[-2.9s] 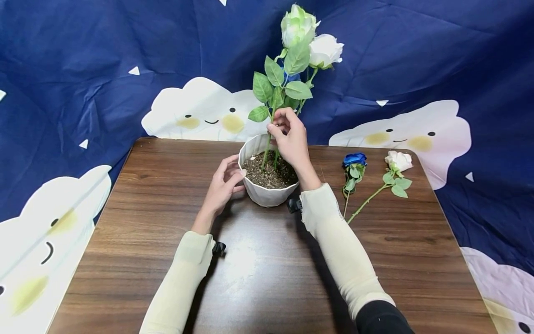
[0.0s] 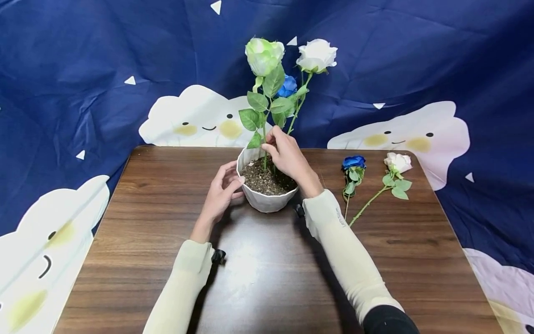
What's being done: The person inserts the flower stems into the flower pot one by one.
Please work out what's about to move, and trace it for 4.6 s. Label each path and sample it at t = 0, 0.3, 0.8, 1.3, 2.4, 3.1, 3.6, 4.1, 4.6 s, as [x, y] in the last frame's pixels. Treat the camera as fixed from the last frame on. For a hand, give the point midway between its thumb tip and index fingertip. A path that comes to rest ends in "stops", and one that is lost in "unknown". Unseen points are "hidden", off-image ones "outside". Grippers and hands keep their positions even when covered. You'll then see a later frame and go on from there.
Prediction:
pale pink artificial rose: [385, 188] [385, 188] [385, 188] [385, 188] [385, 188] [386, 188] [388, 188] [400, 175] [404, 158]
right hand: [271, 143] [275, 143] [307, 139] [336, 146] [387, 175] [380, 195] [385, 192] [394, 180] [394, 164]

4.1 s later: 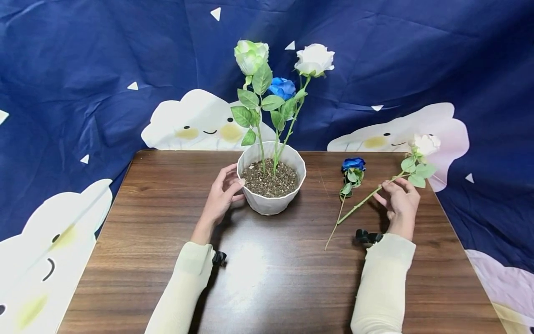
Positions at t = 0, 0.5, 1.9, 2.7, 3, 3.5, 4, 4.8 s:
pale pink artificial rose: [398, 176] [401, 159] [383, 116] [323, 113] [308, 113] [300, 114] [294, 116] [292, 117]
right hand: [393, 182] [392, 165] [366, 128] [318, 131] [306, 132] [299, 135] [294, 137] [293, 141]

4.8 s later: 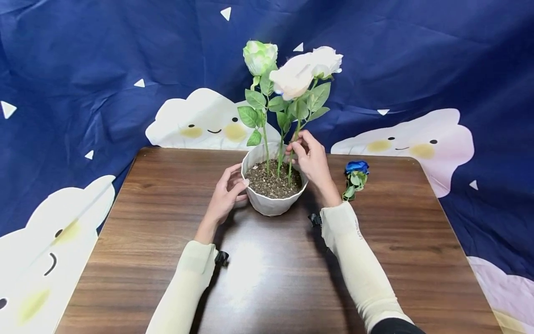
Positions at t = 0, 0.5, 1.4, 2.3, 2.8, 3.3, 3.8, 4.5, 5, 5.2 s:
pale pink artificial rose: [299, 119] [313, 115] [318, 113] stops
dark blue artificial rose: [350, 192] [350, 192] [350, 192] [350, 192] [353, 192] [356, 184] [367, 169] [375, 152] [375, 134] [366, 132]
right hand: [298, 143] [311, 138] [362, 161] [358, 197] [350, 202] [353, 193] [361, 179] [363, 161] [362, 145] [354, 139]

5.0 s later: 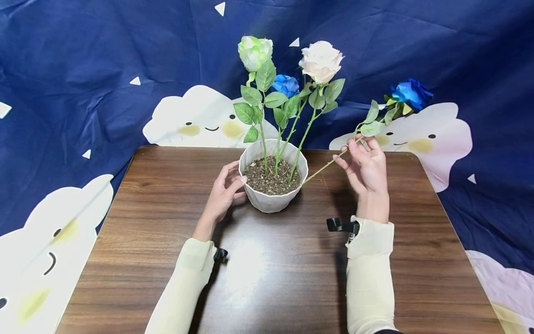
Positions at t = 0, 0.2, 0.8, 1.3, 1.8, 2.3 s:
dark blue artificial rose: [369, 128] [361, 126] [332, 120] [312, 121] [298, 123] [280, 125]
right hand: [359, 140] [350, 134] [324, 134] [306, 137] [292, 142] [278, 147]

